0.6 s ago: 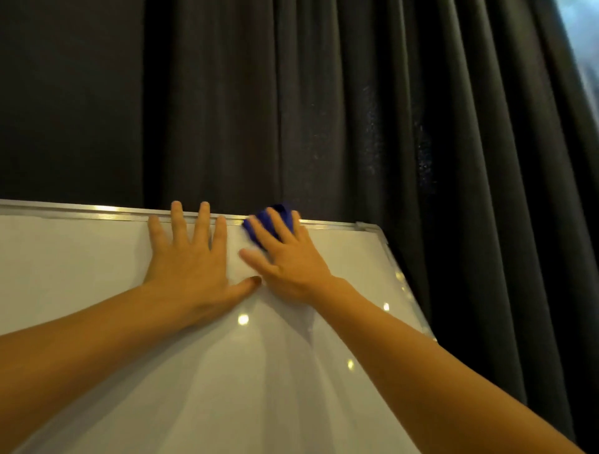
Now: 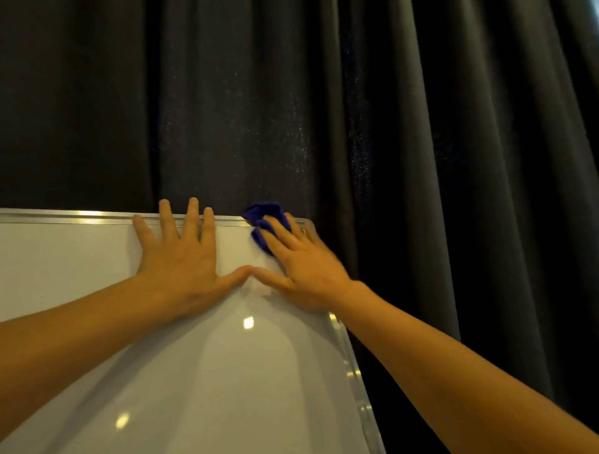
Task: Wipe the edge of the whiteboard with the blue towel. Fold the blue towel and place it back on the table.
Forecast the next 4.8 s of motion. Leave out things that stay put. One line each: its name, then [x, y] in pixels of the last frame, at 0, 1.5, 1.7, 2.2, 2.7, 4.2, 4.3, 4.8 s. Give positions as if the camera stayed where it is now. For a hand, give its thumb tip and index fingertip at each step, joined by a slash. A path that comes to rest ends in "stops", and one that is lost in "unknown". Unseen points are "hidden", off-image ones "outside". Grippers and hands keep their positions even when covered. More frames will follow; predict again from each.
blue towel: [267, 225] outside hidden hidden hidden outside outside outside
left hand: [249, 264]/[204, 203] outside unknown
right hand: [255, 265]/[264, 222] outside unknown

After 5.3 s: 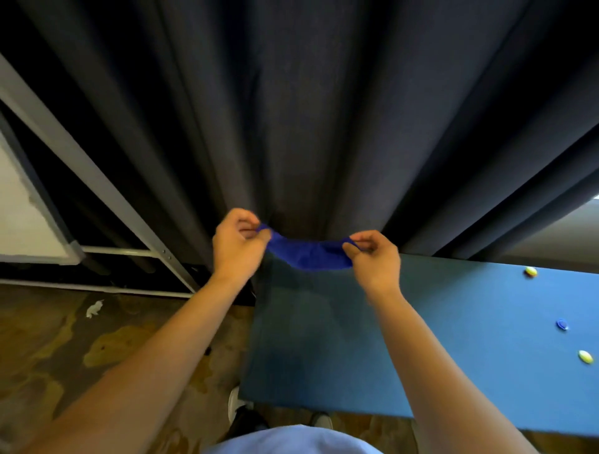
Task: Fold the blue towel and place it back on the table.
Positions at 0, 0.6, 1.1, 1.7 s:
blue towel: [309, 253] [309, 277] [321, 264] [315, 277]
left hand: [266, 233]/[259, 224] [320, 250]/[321, 231] [278, 274]/[284, 272] [271, 292]/[273, 290]
right hand: [345, 245]/[349, 242] [319, 223]/[305, 234] [348, 273]/[350, 267] [348, 296]/[357, 292]

